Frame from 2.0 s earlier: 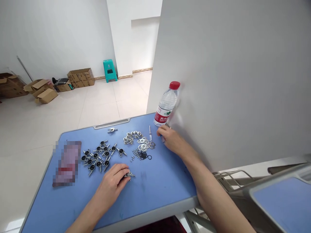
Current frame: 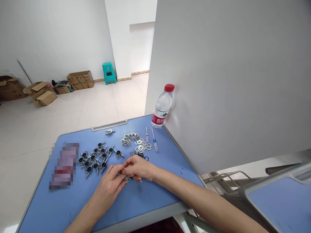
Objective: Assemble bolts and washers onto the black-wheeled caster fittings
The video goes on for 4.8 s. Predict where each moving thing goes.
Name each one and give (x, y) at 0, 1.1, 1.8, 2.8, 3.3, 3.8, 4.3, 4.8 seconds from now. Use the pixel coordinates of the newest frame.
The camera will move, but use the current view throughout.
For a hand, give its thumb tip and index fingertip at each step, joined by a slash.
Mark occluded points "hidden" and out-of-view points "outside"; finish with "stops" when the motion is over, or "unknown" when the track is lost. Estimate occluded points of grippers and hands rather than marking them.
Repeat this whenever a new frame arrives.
right hand: (123, 174)/(125, 174) (126, 173)/(128, 174) (129, 173)/(127, 180) (132, 175)/(131, 177) (131, 174)/(130, 179) (130, 174)/(130, 179) (129, 175)/(130, 177) (150, 137)/(149, 139)

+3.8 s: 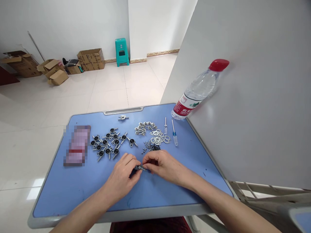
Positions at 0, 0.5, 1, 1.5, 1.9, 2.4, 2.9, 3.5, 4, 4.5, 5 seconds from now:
red and clear screwdriver: (165, 126) (165, 126) (165, 126) (165, 125) (174, 122) (155, 160) (150, 161) (144, 163) stops
right hand: (145, 165)/(144, 170) (143, 166)/(145, 169) (173, 128)/(170, 131) (163, 127)/(167, 127) (170, 123)/(169, 124) (154, 156)/(154, 160) (148, 160)/(149, 164) (149, 165)/(136, 160) (149, 163)/(139, 159) (144, 162)/(136, 155) (147, 162)/(140, 159)

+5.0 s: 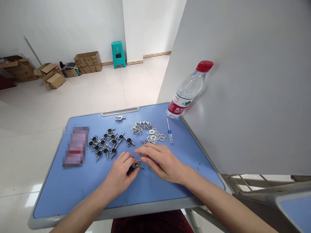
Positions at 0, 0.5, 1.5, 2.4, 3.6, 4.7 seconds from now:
black-wheeled caster fitting: (136, 166) (136, 166) (135, 166) (136, 164) (133, 162) (130, 164)
red and clear screwdriver: (140, 157) (139, 156) (136, 157) (144, 154) (138, 153) (141, 150)
left hand: (137, 165)/(139, 166) (137, 165)/(139, 167) (135, 165)/(139, 166) (135, 164)/(137, 166) (135, 165)/(132, 153) (132, 166)/(133, 161)
right hand: (142, 158)/(135, 156) (141, 158)/(133, 154) (138, 158)/(133, 157) (141, 147)/(146, 149) (137, 151)/(139, 152) (142, 150)/(139, 150)

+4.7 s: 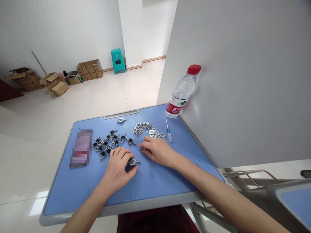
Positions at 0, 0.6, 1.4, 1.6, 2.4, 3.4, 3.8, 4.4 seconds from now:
red and clear screwdriver: (143, 150) hidden hidden hidden (144, 164) (145, 160) hidden hidden
left hand: (134, 164)/(135, 159) (134, 163)/(134, 162) (135, 163)/(137, 163) (135, 163)/(136, 163) stops
right hand: (143, 149)/(140, 149) (144, 152)/(141, 154) (144, 150)/(143, 154) (144, 153)/(141, 156) (144, 158)/(137, 163) (141, 160)/(138, 163) (145, 153)/(140, 156) (141, 161)/(139, 163)

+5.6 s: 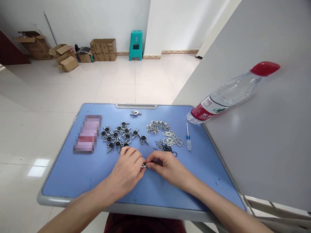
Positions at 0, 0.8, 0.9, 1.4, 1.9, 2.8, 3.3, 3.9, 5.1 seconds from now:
red and clear screwdriver: hidden (155, 172) (155, 169) (157, 162) (156, 166) (159, 161) (158, 161) (158, 161) (157, 169)
right hand: (149, 163)/(148, 167) (156, 164)/(147, 169) (155, 163)/(147, 168) (149, 161)/(149, 166) (154, 160)/(148, 163) (155, 159)/(151, 160) (153, 158)/(147, 159) (154, 159)/(150, 162) (157, 165)/(148, 165)

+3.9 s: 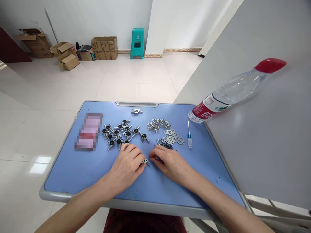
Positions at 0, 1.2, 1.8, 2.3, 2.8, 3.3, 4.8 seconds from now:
red and clear screwdriver: (158, 159) (157, 166) (165, 153) (162, 156) (162, 159) (159, 161) (159, 161)
right hand: (154, 156)/(151, 159) (157, 162)/(148, 162) (163, 147)/(157, 149) (159, 156)/(153, 152) (160, 162)/(149, 152) (161, 158)/(152, 152) (160, 159)/(151, 154)

